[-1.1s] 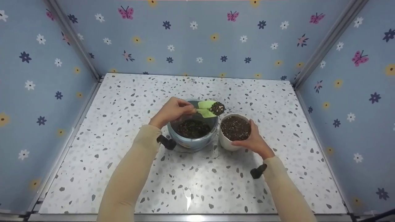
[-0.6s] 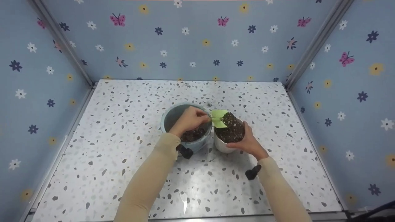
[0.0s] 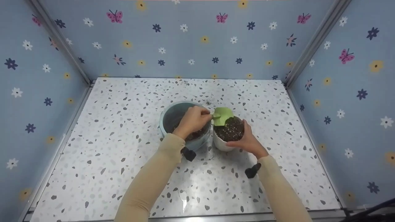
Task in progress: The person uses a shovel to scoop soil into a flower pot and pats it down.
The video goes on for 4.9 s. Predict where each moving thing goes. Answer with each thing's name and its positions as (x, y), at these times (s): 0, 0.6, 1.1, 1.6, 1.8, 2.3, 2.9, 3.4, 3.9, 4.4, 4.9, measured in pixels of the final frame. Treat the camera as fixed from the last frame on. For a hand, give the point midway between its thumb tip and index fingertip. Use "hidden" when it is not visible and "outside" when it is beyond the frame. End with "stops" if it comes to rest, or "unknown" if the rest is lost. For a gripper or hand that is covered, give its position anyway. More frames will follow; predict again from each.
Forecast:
small green garden shovel: (220, 116) (226, 118) (229, 119) (232, 128) (229, 130) (224, 126) (224, 121) (235, 119) (235, 130) (226, 117) (225, 120)
left hand: (207, 112) (215, 115) (219, 117) (220, 123) (219, 124) (212, 124) (214, 118) (224, 118) (224, 126) (215, 118) (215, 117)

